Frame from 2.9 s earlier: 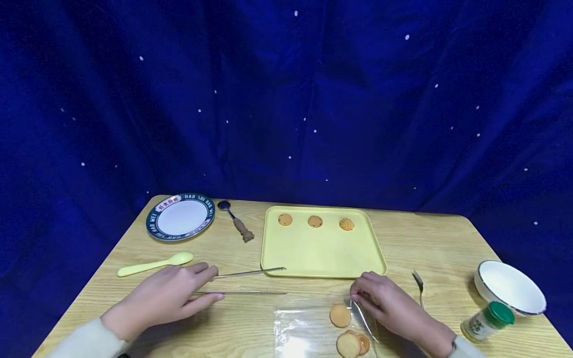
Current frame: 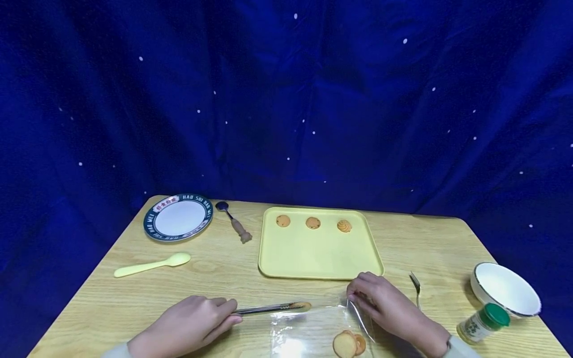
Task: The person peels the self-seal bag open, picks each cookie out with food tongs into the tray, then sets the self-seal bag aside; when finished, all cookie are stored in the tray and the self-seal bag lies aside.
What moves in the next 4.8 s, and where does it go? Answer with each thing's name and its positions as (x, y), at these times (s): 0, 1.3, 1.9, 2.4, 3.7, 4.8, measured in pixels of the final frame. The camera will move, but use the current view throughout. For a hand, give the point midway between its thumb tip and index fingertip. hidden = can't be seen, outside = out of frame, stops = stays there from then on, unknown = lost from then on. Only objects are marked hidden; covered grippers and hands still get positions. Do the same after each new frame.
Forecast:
metal food tongs: (255, 310) (256, 253) (253, 249) (220, 291) (292, 338) (265, 331)
plain round cookie: (301, 306) (285, 246) stops
plain round cookie: (345, 345) (345, 345) (345, 345) (345, 345) (345, 345) (315, 333)
left hand: (237, 315) (245, 262) (244, 259) (208, 297) (277, 337) (249, 333)

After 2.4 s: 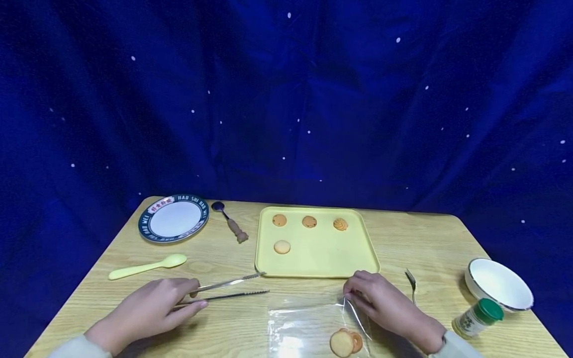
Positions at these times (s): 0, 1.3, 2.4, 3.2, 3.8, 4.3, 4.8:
metal food tongs: (217, 291) (290, 337) (263, 331) (235, 276) (284, 254) (286, 257) (279, 258)
plain round cookie: (341, 344) (341, 344) (313, 331) (277, 260) (314, 243) stops
left hand: (205, 298) (274, 337) (247, 333) (222, 289) (276, 263) (278, 265) (268, 266)

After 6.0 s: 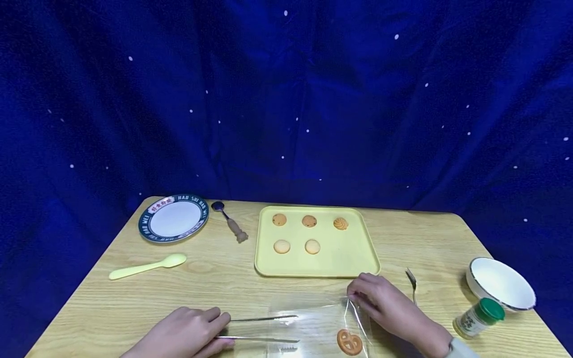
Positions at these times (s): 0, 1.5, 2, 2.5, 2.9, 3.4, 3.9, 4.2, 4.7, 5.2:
metal food tongs: (245, 329) (301, 336) (269, 331) (197, 298) (223, 273) (300, 254) (318, 252) (317, 253) (285, 243) (210, 270)
pretzel-shaped cookie: (350, 342) (352, 343) (319, 333) (248, 281) (268, 259) (331, 250) (346, 249) stops
left hand: (231, 330) (287, 336) (254, 334) (187, 307) (214, 280) (287, 257) (308, 254) (309, 253) (275, 249) (209, 274)

